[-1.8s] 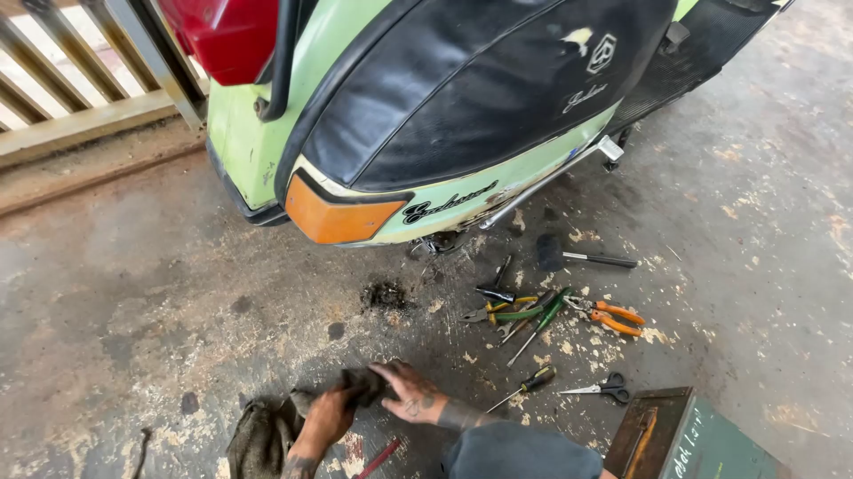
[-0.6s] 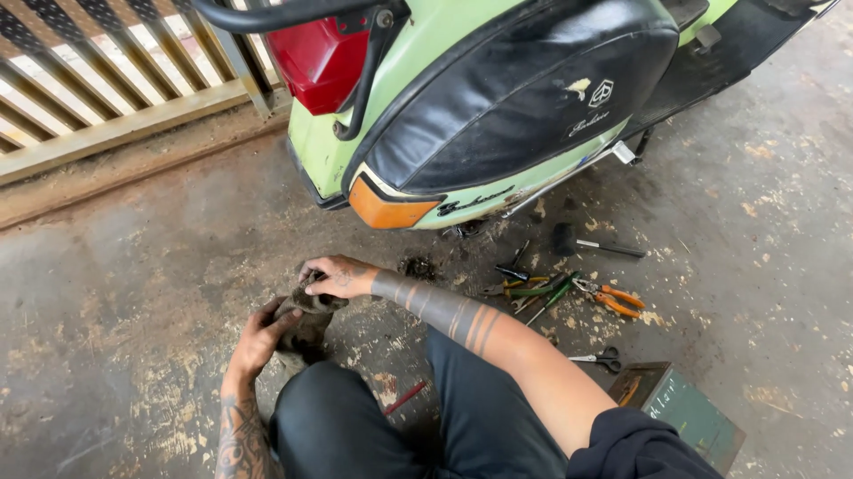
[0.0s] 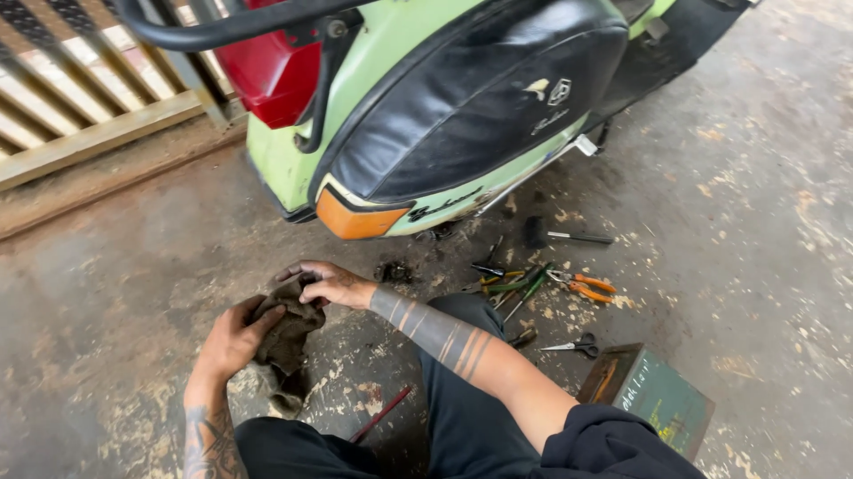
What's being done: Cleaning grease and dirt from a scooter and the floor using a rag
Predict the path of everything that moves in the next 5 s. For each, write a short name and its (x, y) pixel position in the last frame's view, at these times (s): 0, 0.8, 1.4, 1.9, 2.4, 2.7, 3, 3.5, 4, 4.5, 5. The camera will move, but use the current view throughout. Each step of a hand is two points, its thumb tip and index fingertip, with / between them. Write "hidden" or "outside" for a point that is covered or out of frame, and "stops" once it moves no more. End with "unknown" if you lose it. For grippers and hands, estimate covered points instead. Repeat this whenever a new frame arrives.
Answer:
olive-green greasy rag: (287, 330) (300, 329) (320, 343) (317, 330) (300, 315) (292, 308) (279, 322) (283, 295) (286, 298) (303, 314) (291, 307)
left hand: (280, 309)/(279, 308) (299, 300)/(296, 306) (344, 342)/(339, 338) (319, 345)/(318, 345) (277, 321)/(280, 314) (268, 314)/(275, 301) (264, 313)/(265, 292) (289, 304)/(265, 263) (289, 300)/(268, 268) (297, 293)/(291, 291) (296, 304)/(269, 338)
right hand: (299, 295)/(278, 273) (295, 314)/(300, 287) (321, 291)/(314, 265) (329, 275)/(327, 252) (329, 267)/(331, 253) (326, 273)/(323, 260) (331, 251)/(330, 268) (316, 304)/(302, 292) (309, 314)/(306, 299) (303, 296)/(303, 286) (300, 300)/(297, 277)

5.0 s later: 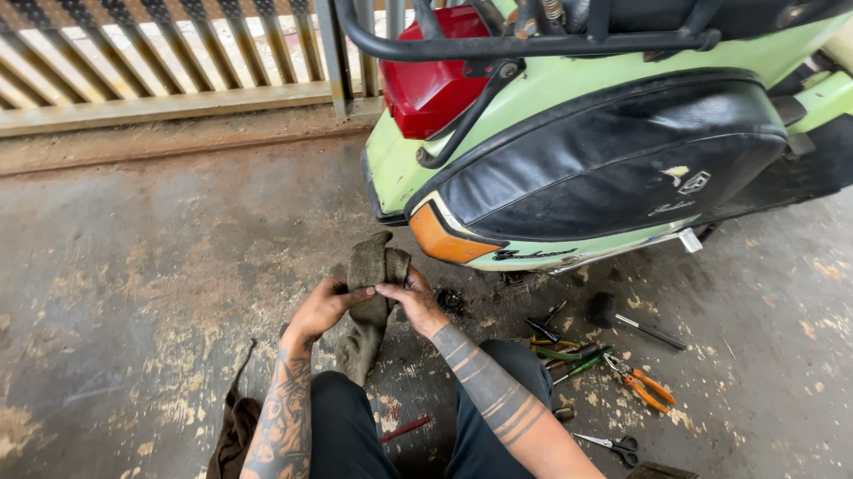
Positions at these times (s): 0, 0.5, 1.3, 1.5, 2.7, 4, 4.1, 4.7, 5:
left hand: (376, 291)/(345, 312) (365, 276)/(366, 280) (362, 267)/(357, 272) (368, 282)/(366, 283) (358, 274)/(353, 278) (361, 263)/(351, 258) (361, 261)/(349, 257) (358, 255)/(358, 251) (361, 259)/(355, 247)
right hand: (377, 289)/(381, 268) (373, 294)/(379, 278) (372, 293)/(373, 286) (376, 288)/(378, 277) (363, 291)/(368, 282) (360, 291)/(370, 288) (361, 290)/(373, 289) (379, 279)/(377, 260) (377, 283)/(379, 249)

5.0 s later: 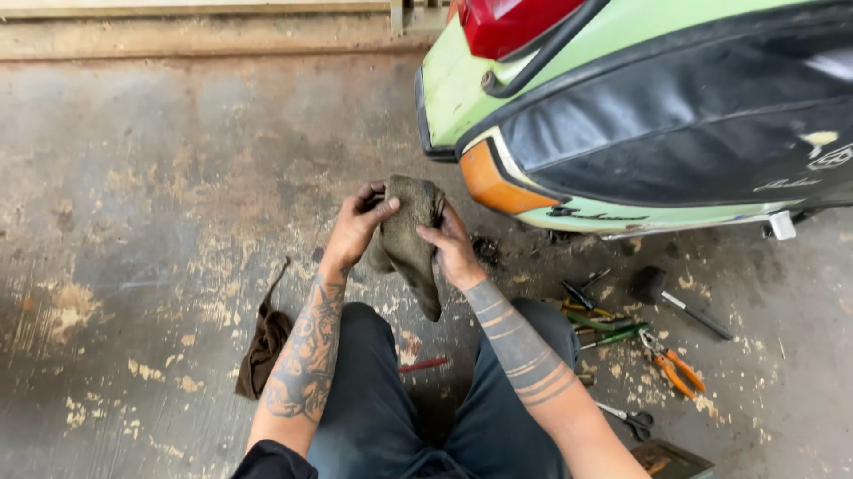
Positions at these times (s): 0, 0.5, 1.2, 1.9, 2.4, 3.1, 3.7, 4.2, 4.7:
olive-green greasy rag: (411, 233) (411, 241) (386, 237) (400, 250) (370, 264) (376, 263) (396, 231) (403, 212) (430, 216)
dark brown rag with loose thread: (263, 351) (263, 351) (263, 351) (263, 351) (263, 351) (263, 351) hidden hidden (275, 327)
left hand: (401, 203)/(396, 189) (404, 222)/(402, 211) (376, 205)/(375, 196) (406, 232)/(390, 205) (371, 218)/(365, 200) (388, 224)/(335, 185) (402, 245)/(392, 217) (407, 235)/(379, 215) (294, 299)/(267, 290)
right hand: (413, 231)/(421, 195) (410, 237)/(420, 203) (382, 265)/(388, 248) (408, 203)/(451, 196) (369, 272)/(372, 207) (365, 270)/(378, 243) (413, 228)/(421, 214) (401, 227)/(412, 197) (421, 240)/(440, 205)

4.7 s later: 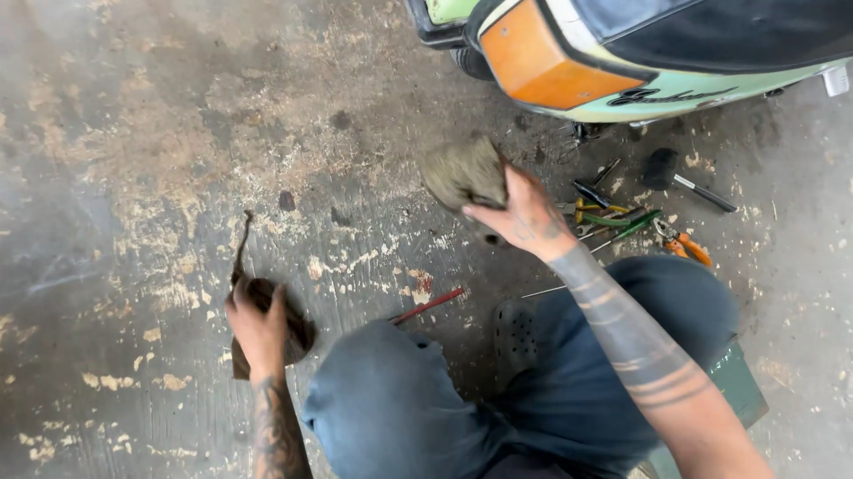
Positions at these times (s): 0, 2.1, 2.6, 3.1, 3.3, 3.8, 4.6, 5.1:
olive-green greasy rag: (465, 177) (433, 190) (454, 157) (289, 213) (363, 158) (280, 200) (390, 115) (213, 186)
dark brown rag with loose thread: (271, 326) (259, 292) (258, 293) (256, 297) (256, 299) (225, 287) (223, 285) (217, 303)
left hand: (286, 290)/(246, 283) (283, 278)/(258, 274) (279, 282)/(254, 277) (279, 286)/(259, 280) (279, 288)/(259, 278) (245, 275)/(223, 266) (246, 271)/(223, 263) (219, 284)/(195, 286)
right hand: (458, 213)/(475, 158) (441, 204)/(445, 184) (455, 174)/(466, 153) (305, 221)/(295, 196) (368, 166)/(375, 147) (287, 217)/(283, 195) (376, 127)/(395, 126) (230, 189)/(216, 159)

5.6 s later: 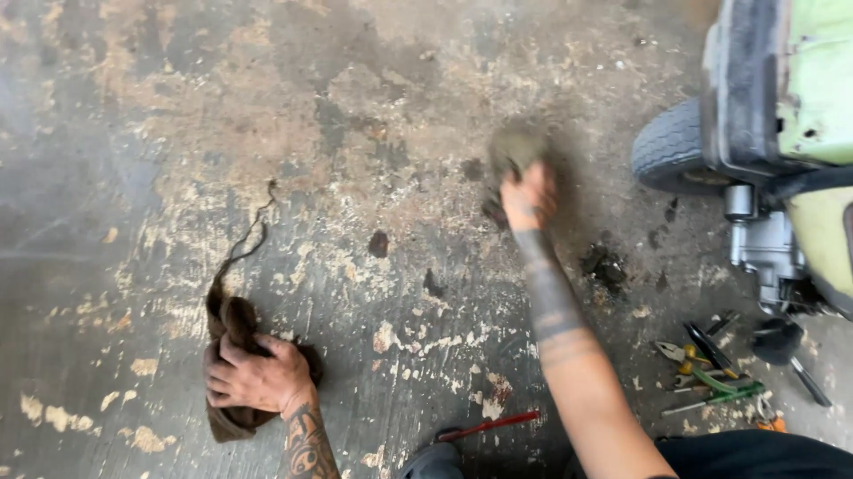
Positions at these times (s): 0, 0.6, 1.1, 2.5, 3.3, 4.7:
olive-green greasy rag: (517, 157) (497, 99) (429, 2) (277, 75) outside (428, 240)
left hand: (259, 336)/(234, 340) (269, 342)/(239, 346) (280, 346)/(251, 348) (288, 339)/(252, 345) (296, 333)/(256, 334) (293, 332)/(254, 330)
right hand: (509, 170)/(538, 149) (489, 116)/(528, 77) (445, 11)/outside (297, 84)/(285, 61) outside (442, 247)/(414, 219)

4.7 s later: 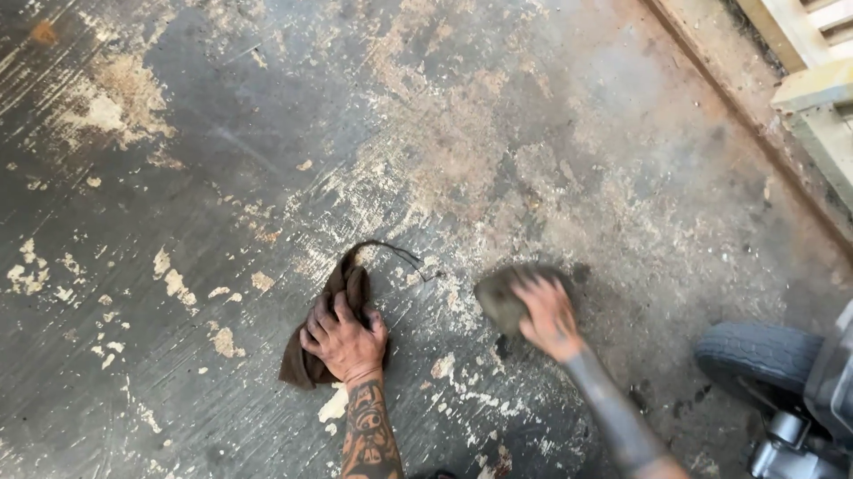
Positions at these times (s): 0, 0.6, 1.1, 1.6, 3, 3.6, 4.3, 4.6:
olive-green greasy rag: (507, 297) (448, 266) (609, 381) (432, 355) (513, 440) (605, 415) (601, 403) (682, 449)
dark brown rag with loose thread: (333, 326) (314, 307) (310, 296) (302, 291) (298, 277) (299, 273) (308, 274) (325, 282)
left hand: (367, 313)/(341, 295) (356, 306)/(326, 290) (352, 301)/(328, 284) (356, 291)/(327, 286) (360, 276)/(326, 271) (370, 272)/(323, 262) (384, 283)/(339, 260) (488, 365)/(495, 349)
right hand: (514, 309)/(506, 274) (453, 263)/(483, 248) (605, 386)/(639, 378) (447, 372)/(446, 353) outside/(524, 434) (613, 437)/(624, 413) (603, 414)/(621, 400) (669, 467)/(705, 452)

